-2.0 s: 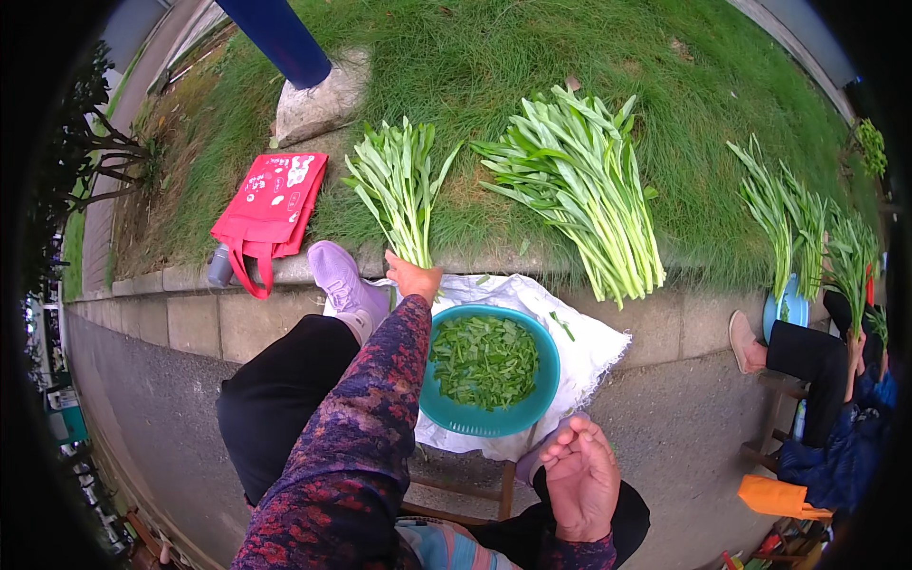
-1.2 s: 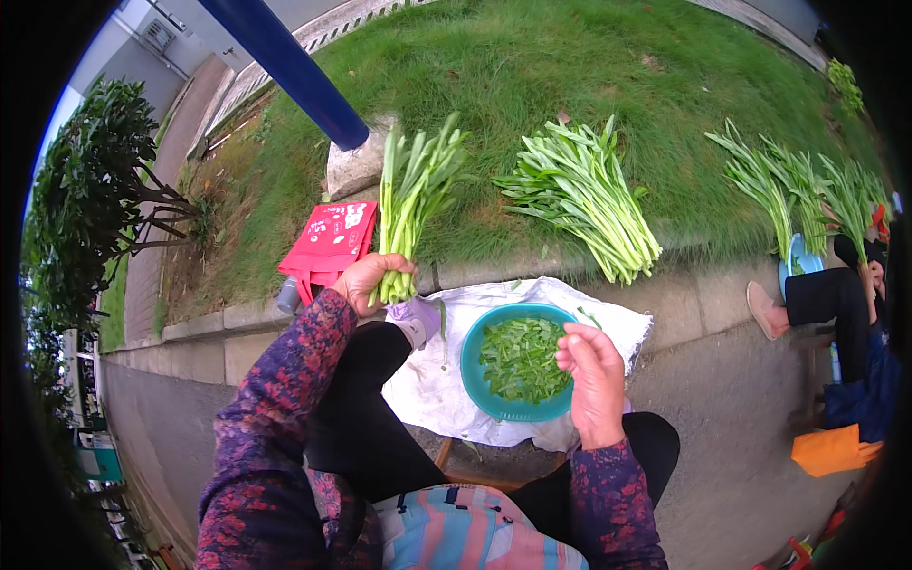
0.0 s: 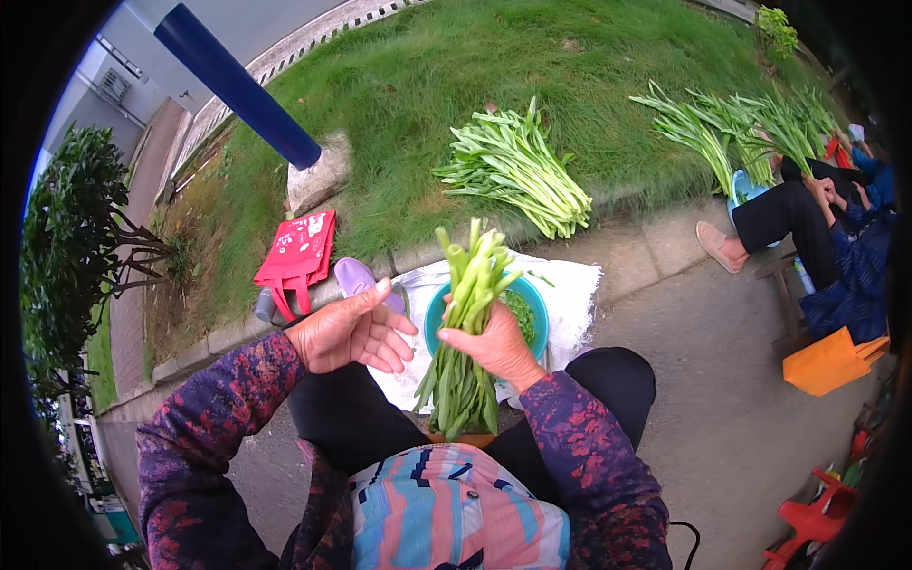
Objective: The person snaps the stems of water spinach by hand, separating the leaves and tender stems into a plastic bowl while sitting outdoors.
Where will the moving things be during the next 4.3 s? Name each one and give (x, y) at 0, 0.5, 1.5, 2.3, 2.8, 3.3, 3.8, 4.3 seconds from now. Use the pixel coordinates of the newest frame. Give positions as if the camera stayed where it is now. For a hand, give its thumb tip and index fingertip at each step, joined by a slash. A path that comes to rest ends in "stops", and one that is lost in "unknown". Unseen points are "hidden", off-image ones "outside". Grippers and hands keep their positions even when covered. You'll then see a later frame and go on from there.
bunch of water spinach: (467, 331) (469, 318) (382, 284) (449, 305) (454, 313) (432, 300) (434, 304) (451, 303)
bunch of water spinach: hidden hidden hidden hidden hidden (522, 285) (522, 290) (490, 301)
left hand: (380, 277)/(410, 335) (436, 257)/(456, 245) (317, 251)/(335, 245) (454, 268)/(456, 259) (466, 277)/(470, 269) (426, 261)/(436, 252) (436, 267)/(444, 259) (469, 267)/(465, 260)
right hand: (444, 334)/(450, 300) (466, 299)/(458, 270) (532, 237)/(522, 238) (472, 266)/(472, 266) (473, 270)/(472, 271) (548, 225)/(540, 230) (548, 222)/(529, 228) (498, 249)/(488, 254)

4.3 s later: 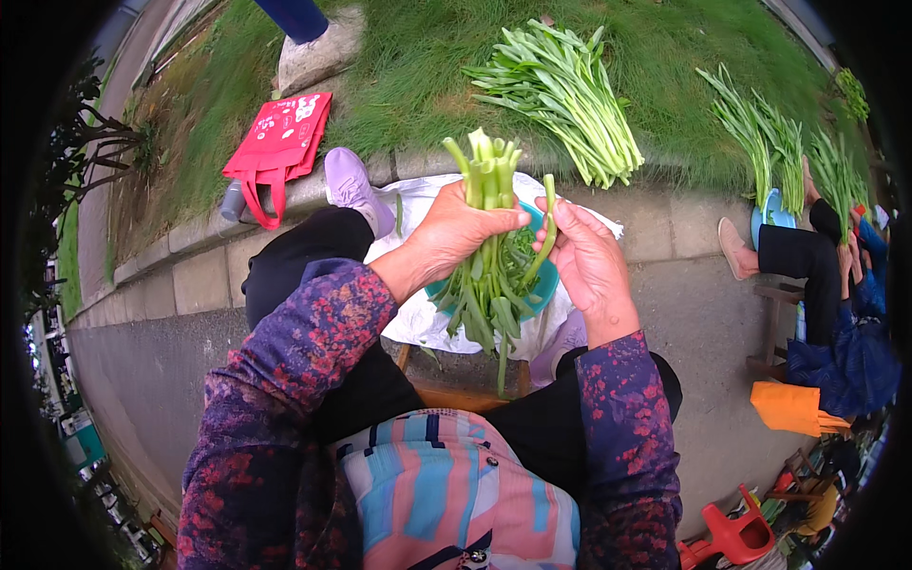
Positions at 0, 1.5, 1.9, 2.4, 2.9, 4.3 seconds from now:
bunch of water spinach: (489, 256) (470, 247) (468, 255) (486, 272) (463, 252) (460, 268)
bunch of water spinach: (536, 264) (575, 265) (584, 251) (541, 225) (563, 236) (584, 257)
left hand: (525, 217)/(518, 204) (495, 190)/(487, 176) (486, 213)/(485, 190) (522, 239)/(528, 211) (494, 202)/(492, 189) (511, 251)/(513, 240)
right hand: (565, 204)/(545, 202) (624, 191)/(595, 182) (581, 192)/(579, 197) (518, 212)/(524, 207) (618, 195)/(607, 191) (680, 186)/(657, 179)

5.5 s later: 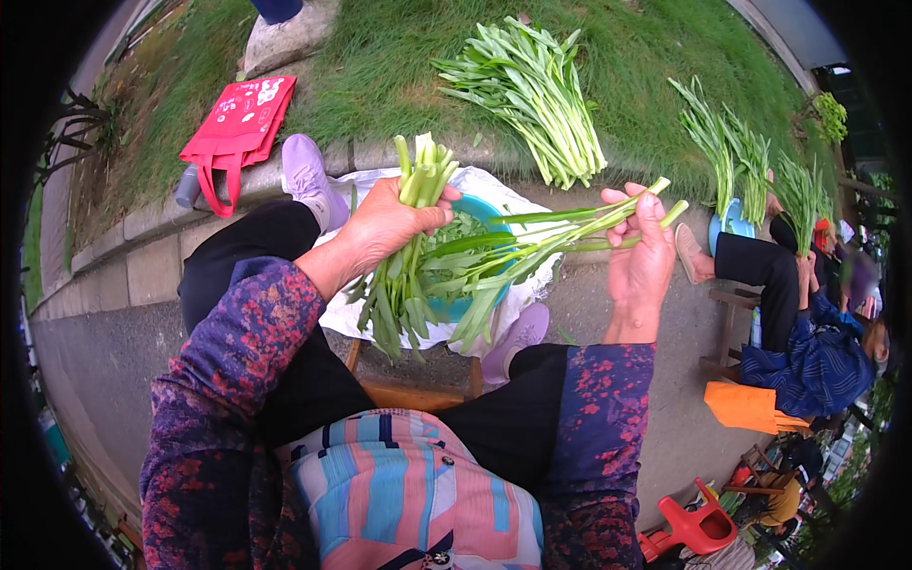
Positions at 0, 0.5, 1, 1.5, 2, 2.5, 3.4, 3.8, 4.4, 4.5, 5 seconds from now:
bunch of water spinach: (402, 249) (398, 245) (410, 261) (411, 270) (406, 265) (409, 259) (397, 248) (398, 256) (408, 290) (410, 287) (406, 282)
bunch of water spinach: (549, 245) (541, 248) (532, 254) (526, 253) (529, 249) (528, 249) (553, 241) (551, 242) (518, 266) (520, 265) (528, 261)
left hand: (451, 215)/(451, 203) (451, 218)/(443, 214) (464, 237)/(463, 229) (466, 251)/(461, 235) (460, 239)/(457, 232) (455, 218)/(452, 216) (449, 215)/(442, 212) (448, 219)/(446, 215) (465, 287)/(474, 269) (467, 284)/(472, 269) (461, 269)/(460, 263)
right hand: (653, 194)/(632, 186) (642, 190)/(621, 186) (627, 190)/(608, 186) (614, 185)/(594, 185) (615, 185)/(595, 185) (615, 185)/(596, 184) (649, 192)/(632, 188) (642, 189)/(626, 189) (638, 187)/(612, 187) stops

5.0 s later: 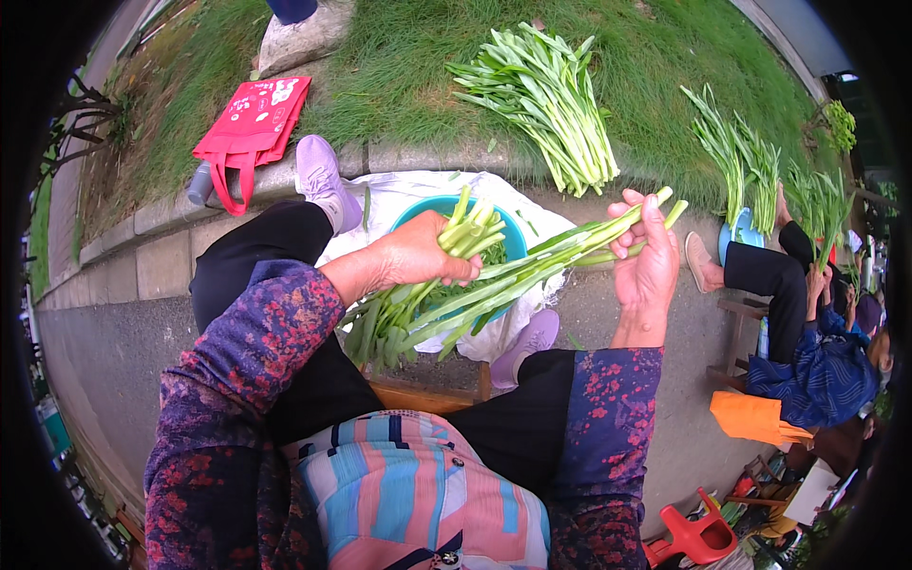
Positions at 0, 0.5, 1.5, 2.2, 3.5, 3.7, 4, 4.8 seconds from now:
bunch of water spinach: (420, 285) (414, 261) (423, 262) (447, 277) (386, 231) (388, 230) (412, 253) (445, 267)
bunch of water spinach: (542, 266) (550, 244) (531, 295) (503, 276) (574, 264) (560, 266) (547, 264) (503, 261)
left hand: (476, 273)/(475, 267) (462, 229)/(460, 226) (448, 222)/(472, 188) (461, 244)/(476, 209) (425, 202)/(437, 176) (430, 201)/(438, 185) (449, 220)/(466, 193) (499, 231)/(507, 212)
right hand: (657, 198)/(631, 194) (663, 199)/(637, 189) (546, 228)/(542, 221) (482, 212)/(483, 211) (668, 216)/(657, 207) (668, 218)/(653, 209) (637, 207)/(619, 210) (508, 208)/(506, 203)

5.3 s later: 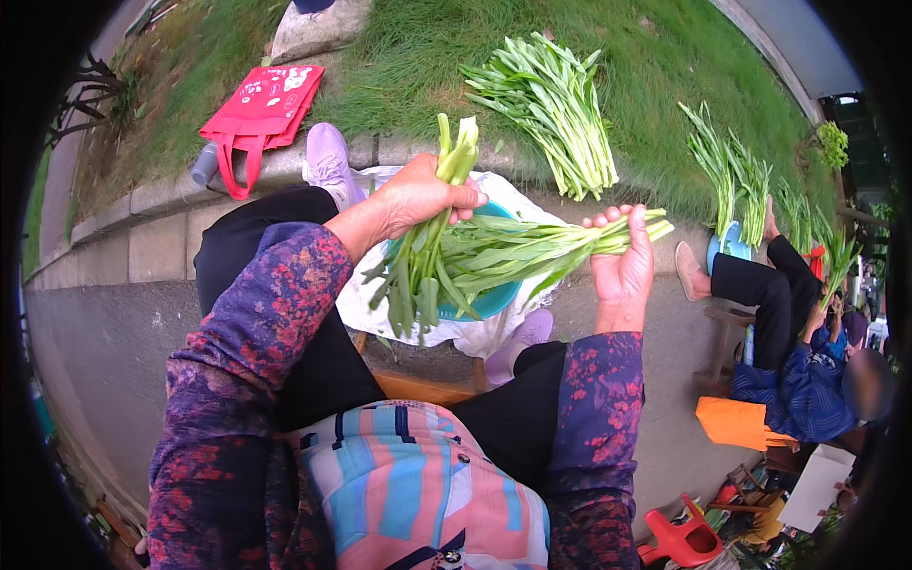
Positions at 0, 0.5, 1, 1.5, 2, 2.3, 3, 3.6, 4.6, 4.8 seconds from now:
bunch of water spinach: (428, 235) (428, 237) (442, 256) (447, 252) (418, 207) (404, 208) (463, 257) (471, 270) (466, 253) (456, 245)
bunch of water spinach: (549, 247) (565, 267) (571, 270) (578, 266) (582, 258) (583, 260) (537, 276) (515, 281) (519, 271) (527, 264)
left hand: (484, 199)/(477, 200) (480, 217)/(483, 213) (497, 244)/(489, 246) (492, 213)/(489, 212) (471, 171)/(457, 172) (450, 167)/(451, 160) (507, 238)/(528, 205) (527, 272)/(545, 229) (531, 232)/(535, 206) (523, 205)/(522, 190)
right hand: (642, 209)/(628, 211) (688, 231)/(672, 229) (683, 228)/(666, 226) (693, 232)/(675, 227) (722, 258)/(707, 256) (724, 263)/(710, 262) (549, 212)/(544, 202) (519, 219)/(517, 199) (546, 211)/(540, 200) (567, 213)/(559, 205)

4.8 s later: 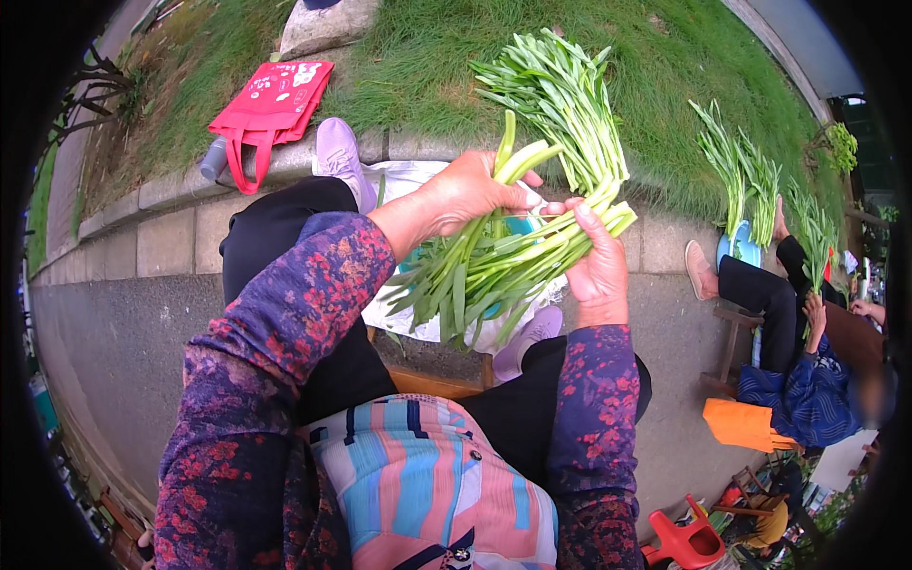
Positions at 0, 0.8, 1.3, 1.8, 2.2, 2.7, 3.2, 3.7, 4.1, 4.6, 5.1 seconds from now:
bunch of water spinach: (467, 239) (425, 198) (386, 184) (382, 192) (464, 260) (478, 266) (463, 262) (459, 263) (457, 258) (431, 250) (431, 232)
bunch of water spinach: (539, 259) (568, 264) (578, 251) (586, 266) (564, 272) (545, 279) (532, 283) (527, 282) (528, 281) (555, 277) (562, 281)
left hand: (535, 199)/(534, 184) (438, 121)/(441, 112) (356, 97)/(359, 86) (396, 126)/(395, 125) (519, 244)/(519, 236) (527, 265)/(519, 257) (523, 244)/(517, 239) (521, 240)/(514, 236) (519, 233)/(514, 232) (493, 204)/(488, 202) (487, 202)/(485, 196)
right hand: (579, 208)/(572, 200) (663, 254)/(655, 246) (683, 280)/(676, 275) (678, 281)/(672, 282) (640, 255)/(634, 255) (600, 241)/(592, 239) (600, 240)/(592, 239) (598, 238)/(593, 235) (597, 238)/(593, 235) (644, 257)/(637, 255) (652, 271)/(644, 269)

